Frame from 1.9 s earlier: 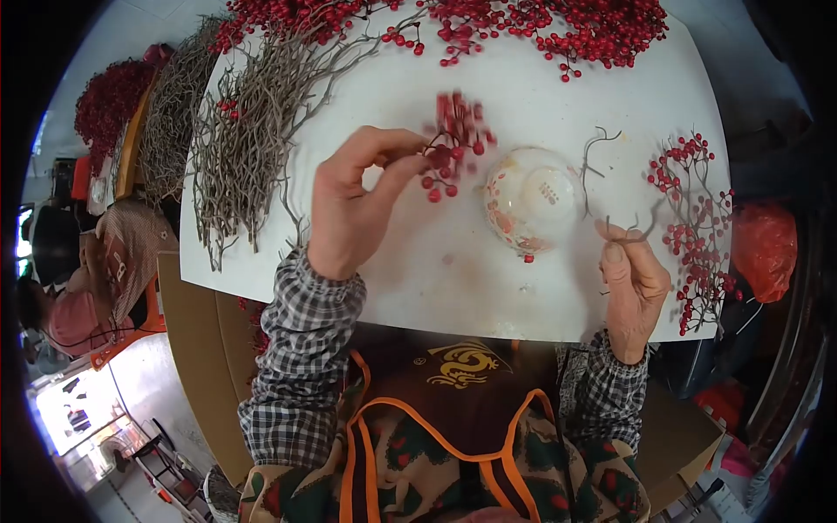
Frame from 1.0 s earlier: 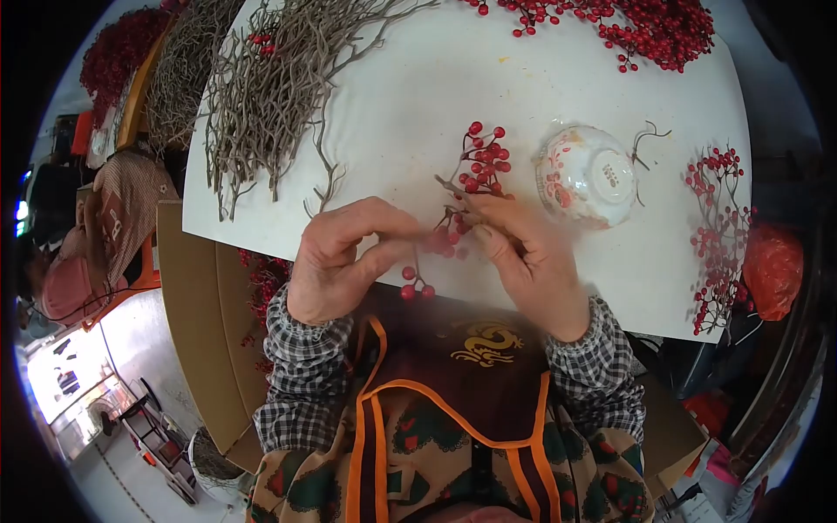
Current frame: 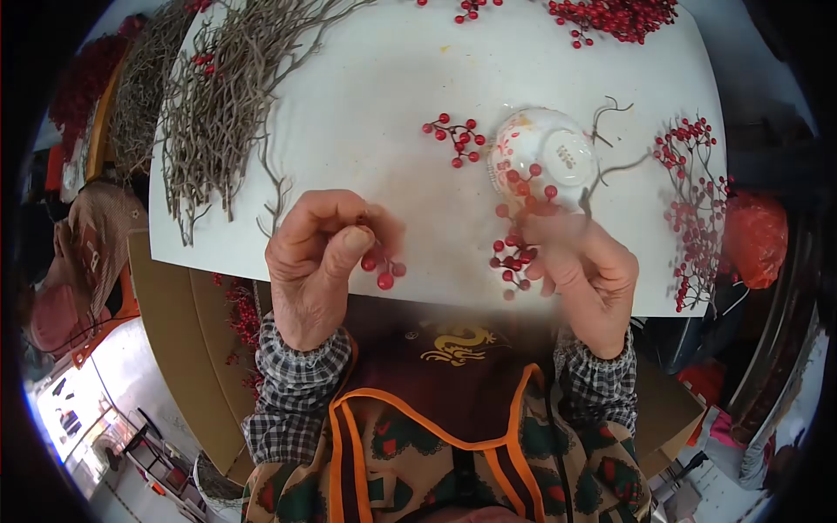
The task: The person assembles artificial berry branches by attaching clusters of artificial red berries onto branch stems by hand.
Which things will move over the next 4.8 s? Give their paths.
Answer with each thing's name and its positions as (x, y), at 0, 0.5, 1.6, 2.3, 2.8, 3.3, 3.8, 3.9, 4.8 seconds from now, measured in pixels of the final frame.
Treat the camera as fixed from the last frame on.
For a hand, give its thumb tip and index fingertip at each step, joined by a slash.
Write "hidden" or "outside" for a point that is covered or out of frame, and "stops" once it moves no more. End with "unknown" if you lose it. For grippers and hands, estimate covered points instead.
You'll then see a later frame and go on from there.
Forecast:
grey-brown branch stem: (588, 196) (605, 213) (571, 171) (513, 216) (504, 214) (506, 219) (499, 236) (500, 236) (543, 217)
red berry cluster: (382, 259) (406, 244) (437, 237) (442, 236) (447, 234) (448, 236) (445, 240) (450, 237) (444, 223)
large red berry cluster: (521, 229) (521, 184) stops
left hand: (366, 232)/(363, 215) (439, 245)/(442, 213) (465, 236)/(468, 210) (484, 235)/(487, 214) (495, 240)/(487, 216) (490, 233)/(487, 212) (483, 234)/(491, 217) (492, 235)/(499, 218) (485, 223)/(494, 205)
right hand: (550, 254)/(538, 222) (590, 257)/(587, 242) (596, 198)/(599, 179) (529, 247)/(529, 212) (525, 237)/(529, 206) (522, 232)/(531, 208) (509, 239)/(515, 215) (507, 240)/(514, 216) (511, 231)/(521, 215)

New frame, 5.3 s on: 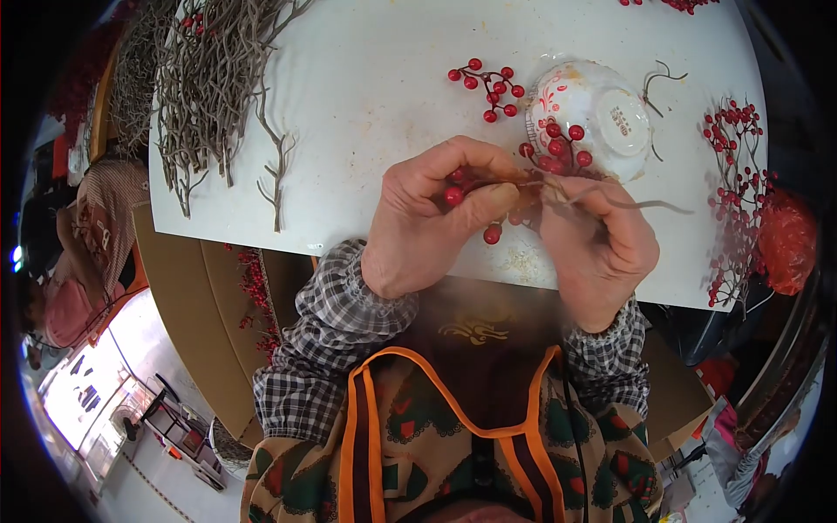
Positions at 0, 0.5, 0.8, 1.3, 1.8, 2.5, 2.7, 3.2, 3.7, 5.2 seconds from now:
grey-brown branch stem: (578, 196) (540, 249) (550, 262) (581, 250) (607, 238) (610, 238) (610, 242) (612, 243) (606, 247) (563, 210)
red berry cluster: (462, 192) (465, 203) (466, 203) (472, 205) (468, 200) (467, 197) (466, 197) (470, 197) (474, 204) (459, 194)
left hand: (511, 196)/(519, 171) (510, 198)/(518, 178) (513, 199)/(522, 179) (508, 199)/(520, 179) (513, 197)/(521, 174) (514, 197)/(523, 172) (513, 195)/(521, 173) (514, 195)/(523, 173) (510, 195)/(524, 172) (502, 182)/(502, 157)
right hand: (542, 202)/(555, 185) (546, 201)/(556, 184) (543, 204)/(556, 187) (530, 209)/(549, 183) (537, 202)/(554, 183) (539, 201)/(554, 181) (539, 203)/(557, 184) (539, 206)/(557, 184) (528, 209)/(552, 188) (565, 213)/(591, 168)

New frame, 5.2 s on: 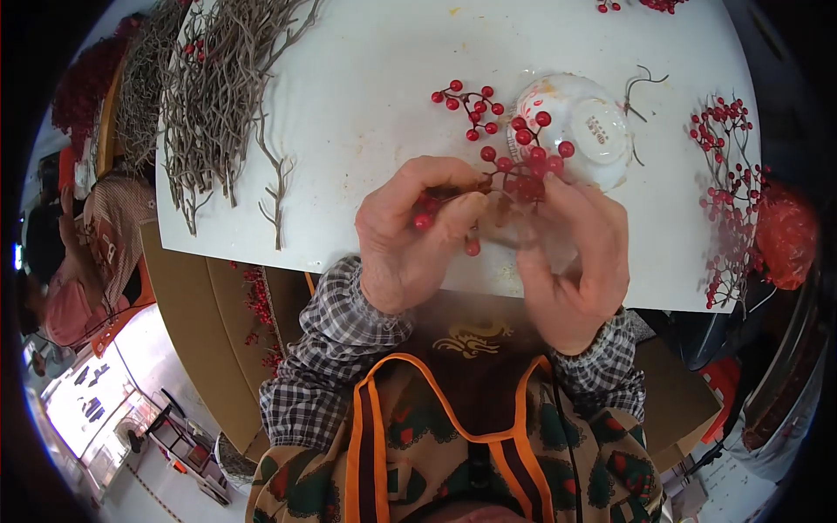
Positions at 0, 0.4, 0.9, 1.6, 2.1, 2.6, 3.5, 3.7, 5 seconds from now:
grey-brown branch stem: (536, 222) (562, 160) (659, 197) (684, 194) (651, 176) (651, 174) (665, 165) (649, 163) (588, 159)
red berry cluster: (438, 212) (430, 211) (743, 236) (734, 180) (712, 151) (703, 144) (715, 126) (705, 119) (653, 96)
large red berry cluster: (527, 163) (527, 163) (503, 185) (444, 190) (427, 186) (429, 183) (401, 178) (402, 180) (434, 182)
left hand: (478, 199)/(476, 176) (435, 197)/(454, 154) (448, 196)/(446, 144) (398, 189)/(417, 151) (394, 191)/(397, 158) (400, 190)/(397, 156) (392, 179)/(389, 154) (396, 181)/(394, 157) (427, 191)/(428, 168)
right hand: (541, 224)/(557, 180) (544, 218)/(546, 185) (625, 186)/(600, 149) (664, 191)/(637, 180) (634, 188)/(615, 187) (634, 191)/(628, 198) (647, 192)/(638, 179) (635, 179)/(629, 161) (561, 206)/(575, 190)

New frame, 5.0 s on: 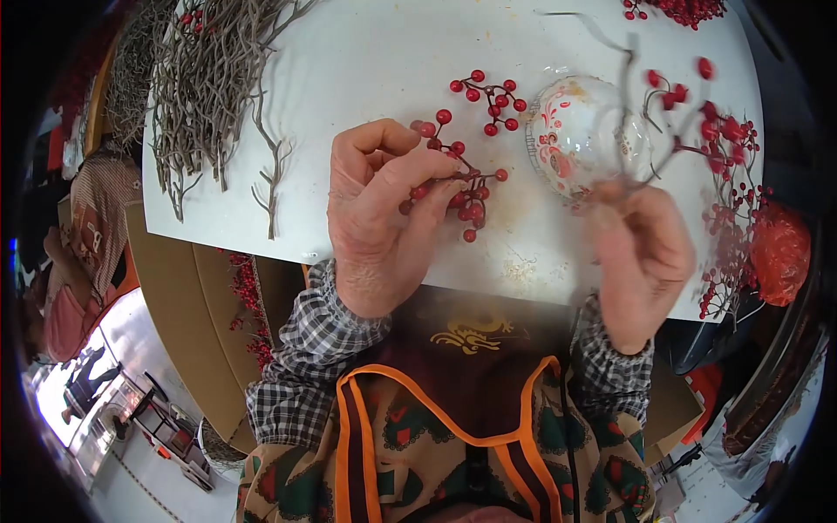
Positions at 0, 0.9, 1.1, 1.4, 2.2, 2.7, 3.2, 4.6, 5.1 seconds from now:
grey-brown branch stem: (624, 170) (554, 177) (553, 177) (540, 178) (548, 180) (557, 185) (550, 191) (546, 188) (535, 188)
red berry cluster: (696, 118) (619, 100) (612, 99) (604, 102) (612, 107) (619, 108) (613, 111) (610, 105) (590, 101)
large red berry cluster: (451, 177) (484, 237) (484, 240) (482, 240) (482, 246) (481, 248) (482, 242) (474, 244) (474, 252)
left hand: (445, 186)/(452, 162) (472, 214)/(494, 196) (472, 216)/(494, 199) (471, 215)/(492, 198) (468, 213)/(492, 197) (476, 215)/(489, 197) (478, 213)/(493, 198) (481, 216)/(499, 201) (473, 219)/(494, 204)
right hand: (592, 216)/(607, 200) (533, 212)/(545, 196) (532, 212)/(542, 195) (527, 215)/(538, 195) (524, 216)/(542, 196) (527, 219)/(544, 195) (519, 225)/(537, 200) (520, 221)/(540, 199) (513, 219)/(531, 200)

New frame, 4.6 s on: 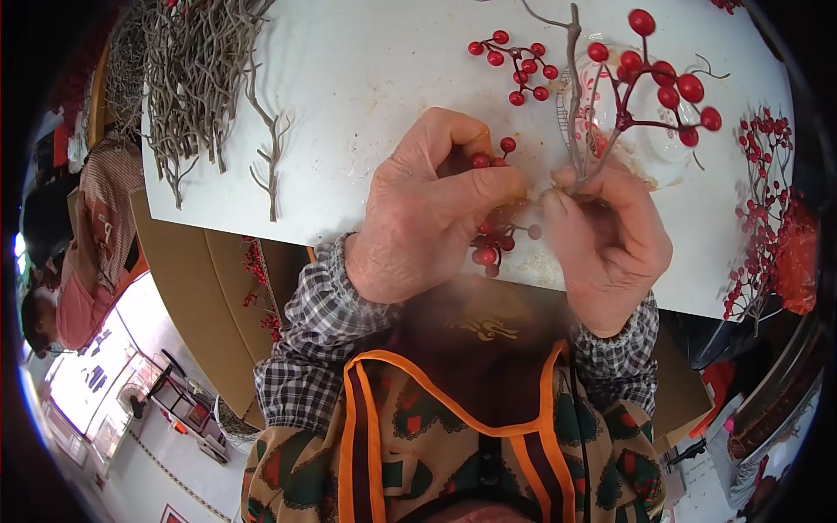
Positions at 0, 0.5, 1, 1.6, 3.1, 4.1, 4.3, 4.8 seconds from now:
grey-brown branch stem: (578, 170) (566, 168) (563, 167) (545, 166) (541, 126) (546, 129) (553, 131) (556, 139)
red berry cluster: (654, 81) (631, 74) (634, 76) (628, 84) outside (519, 4) (526, 5) (517, 11)
large red berry cluster: (494, 229) (494, 236) (489, 236) (482, 239) (464, 153) (481, 135) stops
left hand: (503, 196)/(523, 181) (493, 199)/(518, 184) (491, 194)/(504, 181) (486, 193)/(496, 179) (420, 159)/(400, 103) (451, 182)/(478, 149) (456, 183)/(490, 159) (458, 187)/(482, 166)
right hand: (547, 205)/(571, 182) (539, 203)/(560, 182) (535, 200)/(555, 182) (521, 196)/(545, 182) (569, 216)/(581, 186) stops

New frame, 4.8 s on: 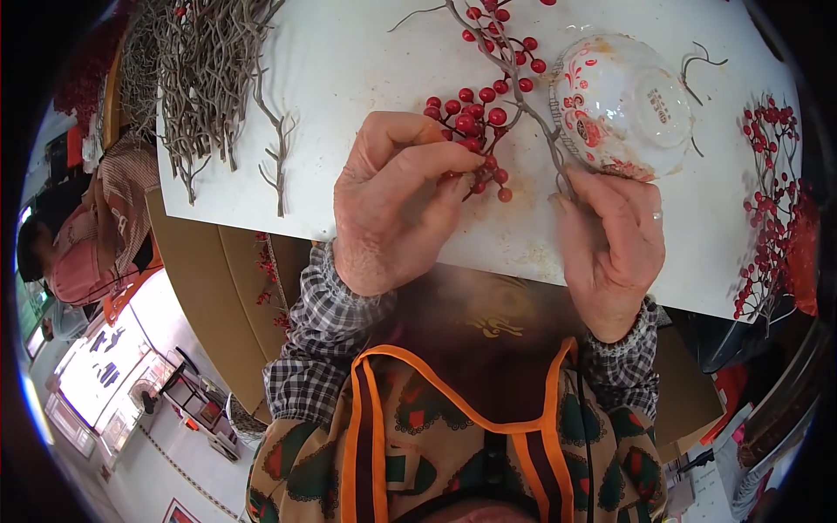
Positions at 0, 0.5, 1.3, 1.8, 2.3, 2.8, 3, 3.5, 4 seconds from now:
grey-brown branch stem: (545, 131) (542, 140) (545, 135) (550, 134) (506, 150) (589, 122) (611, 101) (557, 130) (532, 107)
red berry cluster: (500, 8) (482, 16) (487, 30) outside (464, 4) outside outside outside outside
large red berry cluster: (473, 133) (472, 146) (480, 145) (480, 124) (422, 140) (508, 136) (520, 96) (477, 118) (436, 87)
small red berry sprig: hidden hidden hidden hidden (377, 156) (375, 165) (470, 211) (554, 268) (526, 239)
left hand: (449, 180)/(469, 158) (440, 185)/(446, 159) (450, 182)/(454, 154) (428, 166)/(436, 145) (348, 143)/(351, 117) (330, 153)/(333, 132) (432, 207)/(443, 186) (538, 248)/(559, 190) (512, 194)/(535, 161)
right hand: (566, 204)/(575, 174) (570, 207)/(577, 176) (568, 208)/(578, 176) (572, 217)/(590, 187) (567, 233)/(571, 200) (617, 235)/(626, 210) (629, 218)/(645, 184) (576, 258)/(571, 240) (541, 265)/(548, 208)

